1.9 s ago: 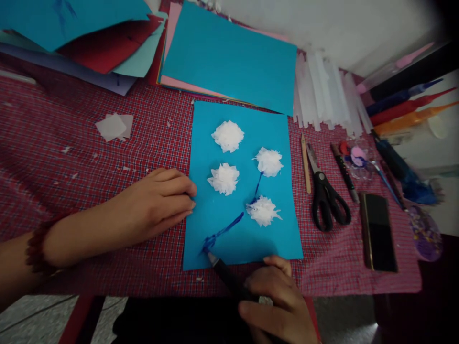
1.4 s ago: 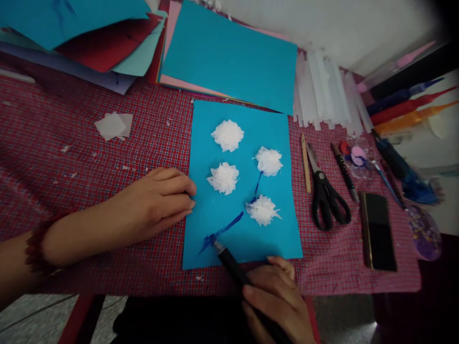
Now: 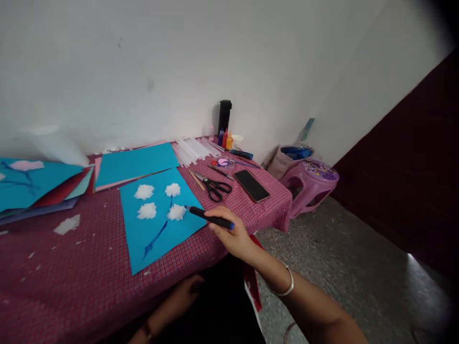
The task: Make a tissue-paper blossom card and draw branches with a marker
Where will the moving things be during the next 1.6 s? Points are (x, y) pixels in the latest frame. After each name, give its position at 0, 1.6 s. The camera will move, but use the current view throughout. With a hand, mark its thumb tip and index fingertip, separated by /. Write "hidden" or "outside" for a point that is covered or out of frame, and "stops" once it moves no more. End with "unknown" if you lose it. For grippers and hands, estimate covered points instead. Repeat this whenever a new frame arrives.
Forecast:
black marker with blue tip: (211, 218) (216, 170)
left hand: (199, 295)/(203, 288) (196, 158)/(193, 161)
right hand: (210, 224)/(206, 216) (215, 169)/(214, 171)

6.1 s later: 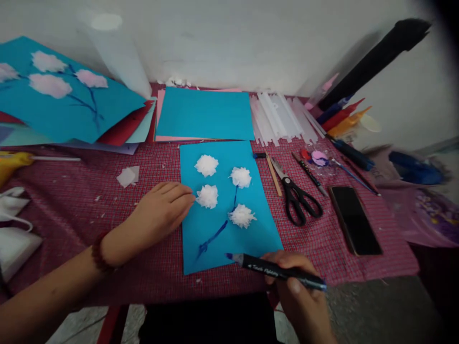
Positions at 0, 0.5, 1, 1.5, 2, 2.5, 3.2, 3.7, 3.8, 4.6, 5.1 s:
black marker with blue tip: (278, 271) (279, 200) (255, 175) (260, 176) (265, 175) (259, 174) (251, 176) (240, 174) (240, 173) (247, 173) (252, 176)
right hand: (293, 282)/(282, 269) (283, 200)/(282, 198) (253, 175)/(253, 172) (258, 175)/(257, 175) (263, 172)/(261, 174) (257, 174)/(256, 174) (247, 178)/(246, 174) (237, 177)/(236, 170) (237, 177)/(236, 170) (242, 174)/(241, 172) (248, 175)/(246, 175)

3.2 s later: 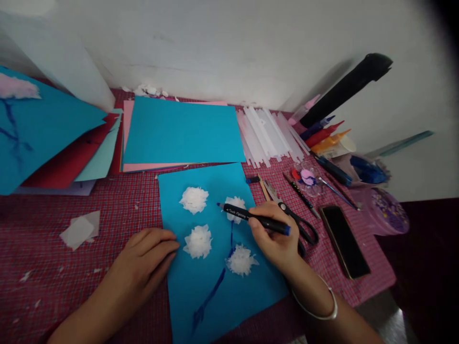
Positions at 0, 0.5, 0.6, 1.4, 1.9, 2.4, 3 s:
black marker with blue tip: (255, 218) (242, 214) (242, 214) (250, 213) (258, 220) (249, 212) (256, 245)
right hand: (250, 218)/(249, 216) (238, 217)/(237, 212) (238, 216)/(236, 211) (244, 214)/(243, 213) (251, 216)/(251, 220) (245, 214)/(245, 210) (249, 252)/(240, 249)

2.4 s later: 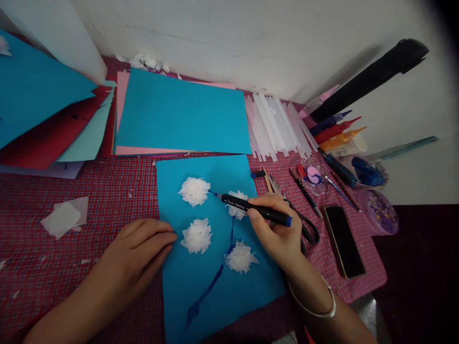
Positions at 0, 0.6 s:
black marker with blue tip: (255, 208) (261, 245)
right hand: (251, 210)/(251, 206) (253, 252)/(244, 248)

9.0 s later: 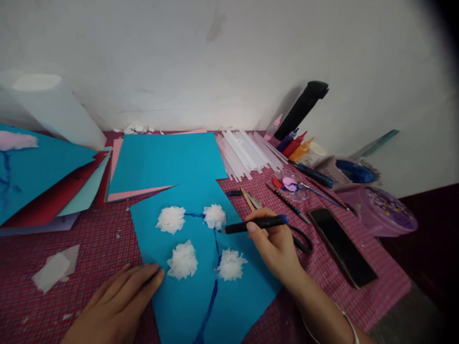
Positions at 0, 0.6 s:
right hand: (249, 223)/(247, 222) (243, 227)/(242, 230)

